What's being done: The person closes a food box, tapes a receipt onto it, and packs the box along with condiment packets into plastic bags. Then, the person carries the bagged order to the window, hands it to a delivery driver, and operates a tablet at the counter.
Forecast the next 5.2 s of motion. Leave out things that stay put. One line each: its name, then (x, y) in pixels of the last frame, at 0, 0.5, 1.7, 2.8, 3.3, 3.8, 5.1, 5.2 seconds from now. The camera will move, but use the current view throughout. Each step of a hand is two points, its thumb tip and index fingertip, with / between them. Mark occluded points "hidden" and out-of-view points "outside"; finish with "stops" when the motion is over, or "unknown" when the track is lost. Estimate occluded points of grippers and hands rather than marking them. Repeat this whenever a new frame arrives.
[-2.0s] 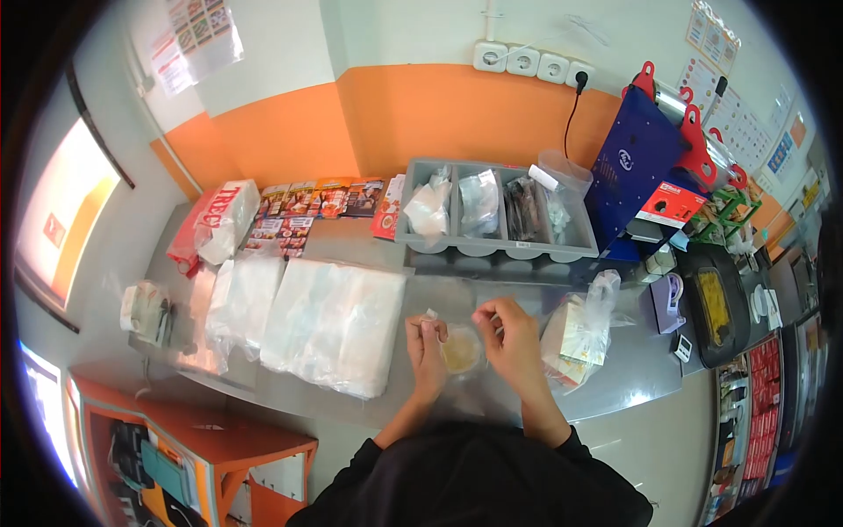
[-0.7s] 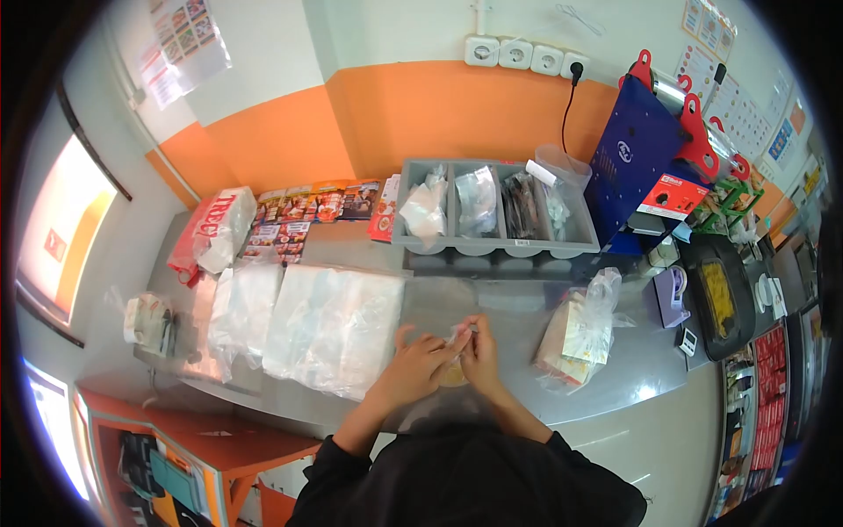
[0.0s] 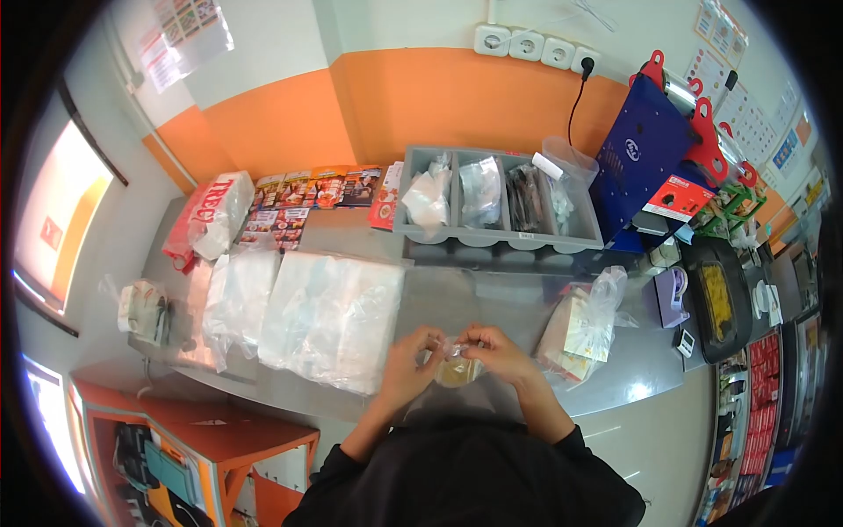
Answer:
bagged cup of yellow drink: (457, 368) (449, 369) (456, 373) (474, 373) (474, 375) (477, 374) (550, 346) (553, 336)
left hand: (442, 348)/(441, 341) (443, 349)/(435, 347) (436, 356)/(429, 350) (468, 361)/(464, 356) (461, 361)/(459, 355) (475, 365)/(471, 359) (532, 331)/(518, 297) (541, 320)/(520, 281)
right hand: (461, 351)/(453, 345) (455, 355)/(457, 343) (456, 353)/(460, 352) (474, 356)/(475, 354) (474, 359)/(472, 353) (484, 354)/(489, 354) (619, 226)/(617, 223) (576, 227)/(574, 222)

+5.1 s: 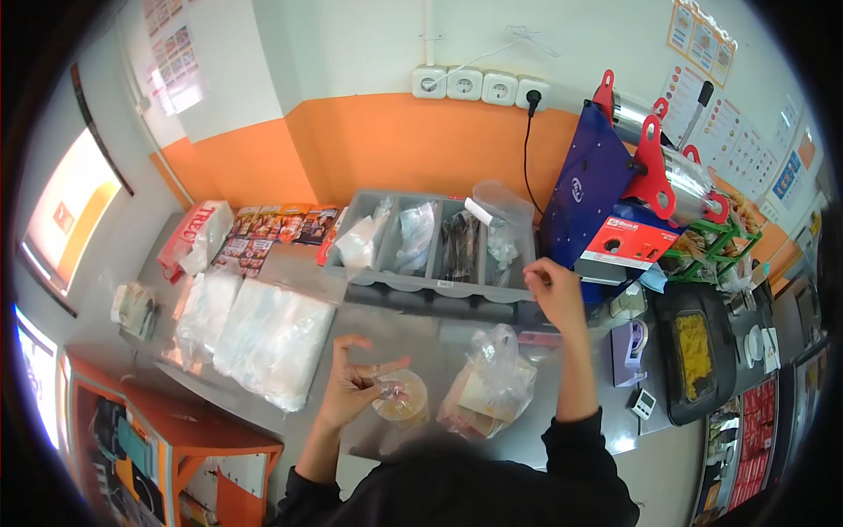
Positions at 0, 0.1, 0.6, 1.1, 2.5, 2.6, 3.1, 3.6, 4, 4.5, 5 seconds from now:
bagged cup of yellow drink: (400, 398) (409, 389) (411, 355) (416, 368) (545, 416) (577, 417) (557, 414) (552, 415) (544, 412) stops
thin white zip tie: hidden hidden hidden hidden (645, 266) (657, 293) hidden hidden hidden hidden hidden
left hand: (385, 380)/(368, 346) (400, 371)/(378, 332) (398, 350)/(369, 300) (417, 358)/(409, 308) (409, 323)/(395, 312) (447, 368)/(431, 344) (495, 393)/(471, 378) (508, 369)/(507, 365) (510, 371)/(514, 370) stops
right hand: (525, 279)/(525, 275) (503, 276)/(503, 271) (488, 267)/(488, 266) (444, 351)/(440, 347) (652, 314)/(635, 298) (658, 332)/(645, 319) (566, 397)/(562, 394) (553, 388)/(553, 384) stops

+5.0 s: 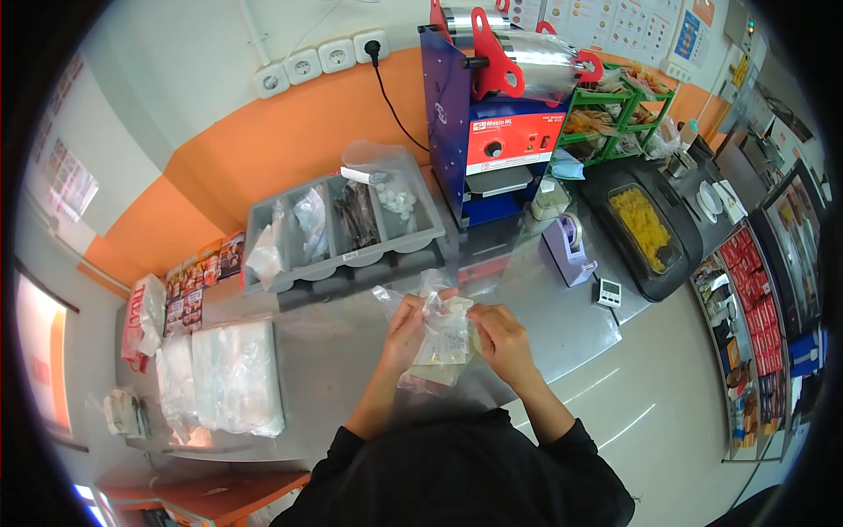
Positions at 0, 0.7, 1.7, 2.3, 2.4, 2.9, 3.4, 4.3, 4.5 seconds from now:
left hand: (416, 311)/(427, 311) (454, 325)/(450, 305) (446, 316)/(447, 302) (451, 318)/(441, 288) (450, 321)/(441, 286) (452, 323)/(448, 289) stops

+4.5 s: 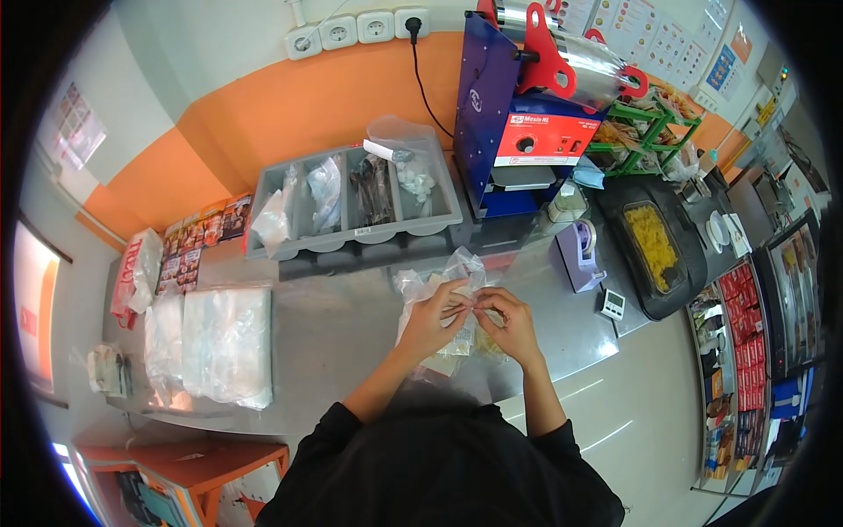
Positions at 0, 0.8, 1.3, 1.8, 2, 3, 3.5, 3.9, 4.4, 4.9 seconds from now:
left hand: (465, 313)/(465, 280) (464, 314)/(466, 283) (463, 315)/(463, 280) (464, 319)/(464, 287) (463, 320)/(466, 292) (465, 323)/(465, 312) (449, 339)/(447, 331) (449, 341)/(445, 334) (469, 281)/(457, 288) (483, 275)/(469, 279)
right hand: (476, 310)/(477, 304) (477, 316)/(478, 309) (474, 317)/(479, 311) (474, 318)/(476, 310) (475, 319)/(478, 312) (475, 321)/(481, 315) (471, 322)/(479, 317) (457, 331)/(459, 329) (465, 350)/(459, 333) (460, 358)/(452, 346)

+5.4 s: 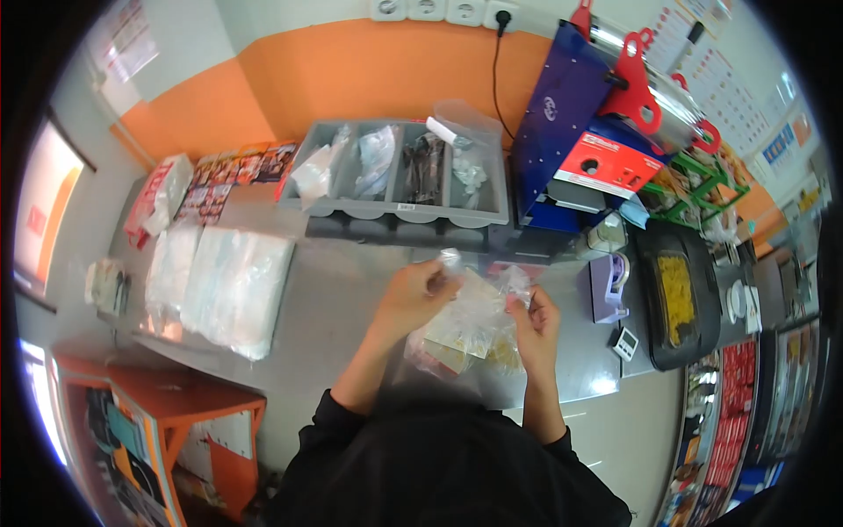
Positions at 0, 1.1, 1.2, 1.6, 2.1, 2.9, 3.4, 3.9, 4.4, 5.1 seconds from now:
bagged cup of yellow drink: (504, 349) (287, 502) outside hidden hidden hidden hidden hidden hidden hidden
plastic bag with food box and receipt: (456, 328) (254, 470) (212, 499) hidden hidden hidden (72, 441) hidden hidden hidden
left hand: (457, 280)/(446, 272) (268, 467)/(263, 415) (216, 492)/(212, 446) unknown
right hand: (507, 299)/(508, 298) (252, 517)/(260, 483) outside/(196, 501) unknown

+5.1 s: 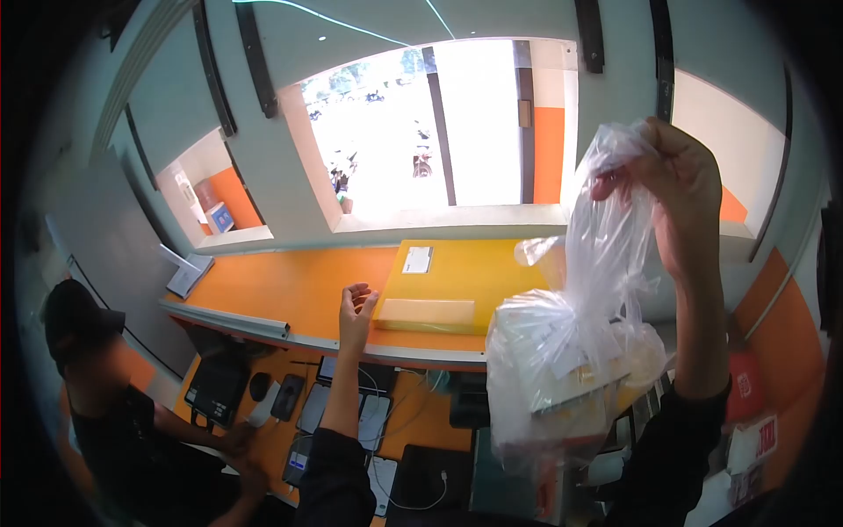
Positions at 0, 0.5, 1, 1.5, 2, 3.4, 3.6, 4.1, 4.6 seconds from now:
bagged cup of yellow drink: (640, 358) (548, 242) (541, 236) (549, 243) (553, 246) (544, 252) (544, 252) (533, 242) (540, 251)
plastic bag with food box and receipt: (558, 372) (494, 263) (495, 259) (492, 265) (496, 262) (487, 264) (473, 260) (468, 263) (485, 261)
left hand: (375, 293)/(364, 283) (475, 307)/(441, 221) (454, 232)/(440, 218) (444, 238)/(431, 228) (469, 256)/(445, 219) (431, 219)/(446, 231) (419, 236)/(411, 245) (459, 301)/(409, 252) (433, 221)/(437, 222)
right hand: (625, 151)/(619, 163) (501, 137)/(498, 145) (505, 173)/(515, 173) (542, 215)/(549, 172) (536, 232)/(546, 220) (510, 290)/(522, 283) (507, 285)/(518, 272) (520, 258)/(549, 215) (532, 277)/(553, 244)

